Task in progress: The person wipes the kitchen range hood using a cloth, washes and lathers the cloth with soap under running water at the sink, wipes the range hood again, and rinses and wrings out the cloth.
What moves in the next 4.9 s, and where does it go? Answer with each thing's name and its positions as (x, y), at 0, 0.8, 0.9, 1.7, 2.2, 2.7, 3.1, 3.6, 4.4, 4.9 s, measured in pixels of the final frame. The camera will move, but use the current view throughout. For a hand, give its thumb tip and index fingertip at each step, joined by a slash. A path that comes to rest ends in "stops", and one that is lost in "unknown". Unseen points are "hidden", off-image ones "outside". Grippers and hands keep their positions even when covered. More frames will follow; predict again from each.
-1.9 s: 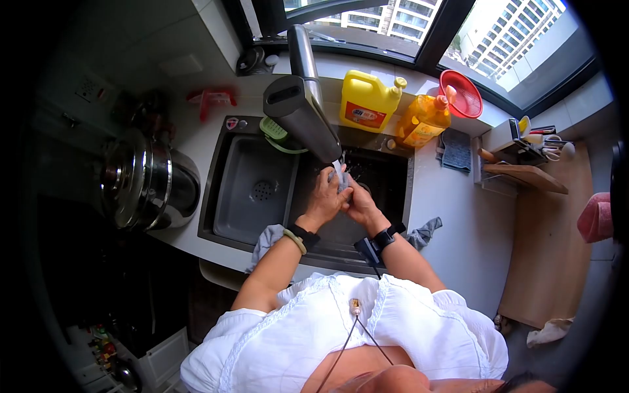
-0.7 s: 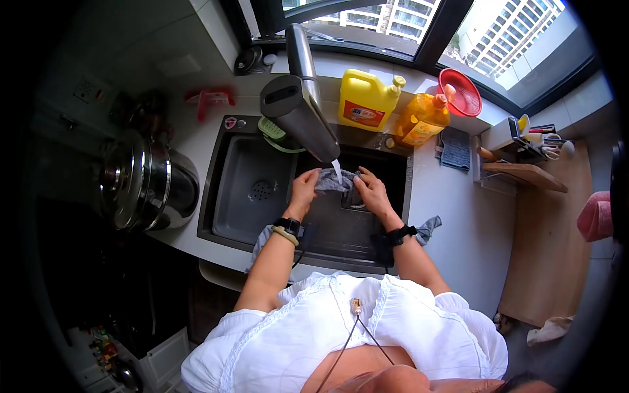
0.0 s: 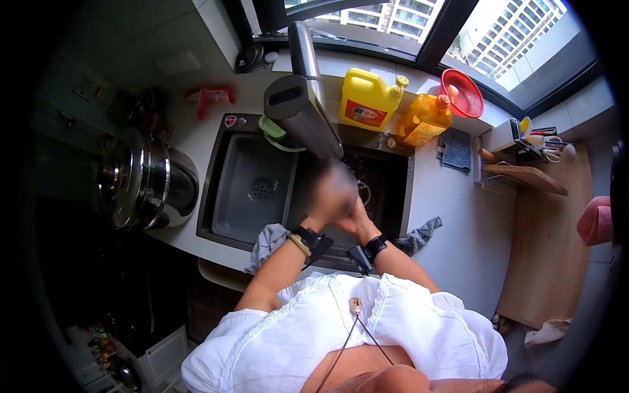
left hand: (348, 192)/(349, 186) (361, 197)/(359, 175) (351, 196)/(349, 178) (341, 174)/(346, 176) (326, 178)/(327, 176) (323, 172)/(318, 169) (343, 212)/(338, 196) (337, 181)/(335, 177) (341, 173)/(338, 179) (349, 186)/(345, 170)
right hand: (352, 180)/(329, 181) (362, 174)/(342, 169) (359, 172)/(334, 174) (349, 171)/(340, 178) (346, 200)/(349, 187) (364, 176)/(361, 179) (363, 180)/(355, 167) (359, 182)/(343, 184) (342, 183)/(334, 187) (354, 170)/(338, 175)

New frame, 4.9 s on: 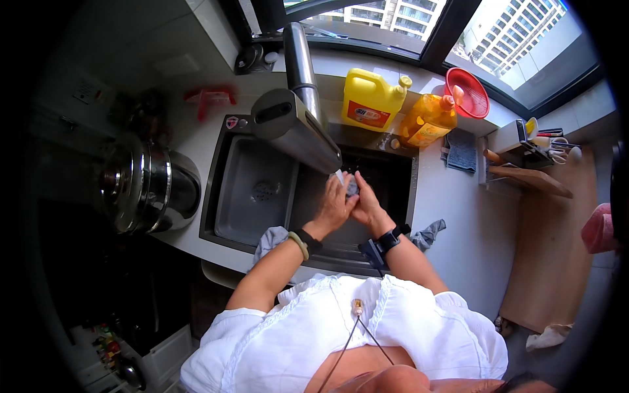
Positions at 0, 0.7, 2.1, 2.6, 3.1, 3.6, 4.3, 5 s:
small wet gray cloth: (351, 187) (347, 186) (339, 191) (351, 191) (340, 182) (347, 189) hidden hidden
left hand: (352, 189)/(347, 173) (346, 181)/(343, 189) (332, 178)/(329, 176) (343, 213)/(344, 182) (319, 178)/(327, 170) (352, 192)/(344, 173) (350, 184)/(350, 183) (356, 197)/(356, 189)
right hand: (357, 172)/(340, 178) (348, 181)/(343, 192) (350, 213)/(350, 195) (357, 187)/(352, 183) (361, 182)/(354, 181) (354, 179)/(342, 181) (348, 180)/(342, 183) (349, 181)/(334, 184)

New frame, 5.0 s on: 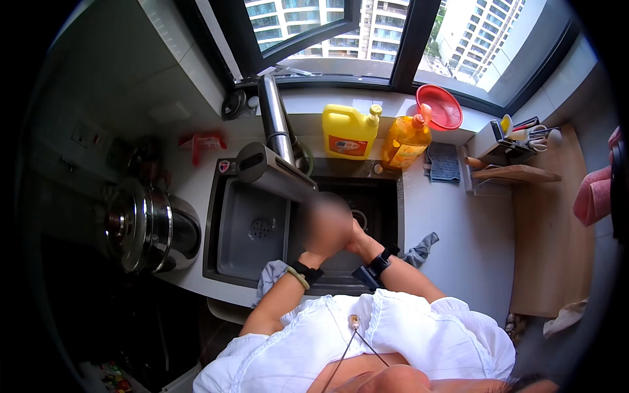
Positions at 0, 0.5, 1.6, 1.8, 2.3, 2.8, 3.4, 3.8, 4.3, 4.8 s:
small wet gray cloth: hidden hidden (346, 247) (354, 247) (363, 279) (365, 278) (367, 278) (359, 274) (350, 269) hidden
left hand: (345, 224)/(344, 216) (341, 218)/(340, 215) (340, 256)/(343, 235) (345, 240)/(345, 232) (354, 280)/(378, 270) (353, 264)/(354, 256) (357, 275)/(373, 270) (355, 272)/(354, 267) (348, 273)/(350, 264) (358, 279)/(367, 272)
right hand: (337, 210)/(323, 215) (337, 210)/(325, 216) (349, 259)/(348, 256) (359, 246)/(351, 245) (355, 274)/(359, 272) (354, 271)/(359, 269) (356, 272)/(364, 274) (350, 287)/(360, 284) (349, 276)/(354, 272) (353, 288)/(363, 284)

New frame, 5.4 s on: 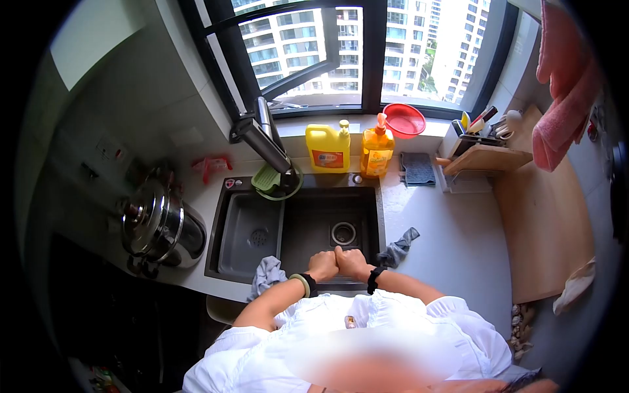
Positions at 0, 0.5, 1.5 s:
left hand: (336, 265)/(334, 263) (340, 259)/(337, 248) (330, 251)/(328, 243)
right hand: (337, 263)/(341, 255) (340, 256)/(342, 246) (387, 258)/(393, 242)

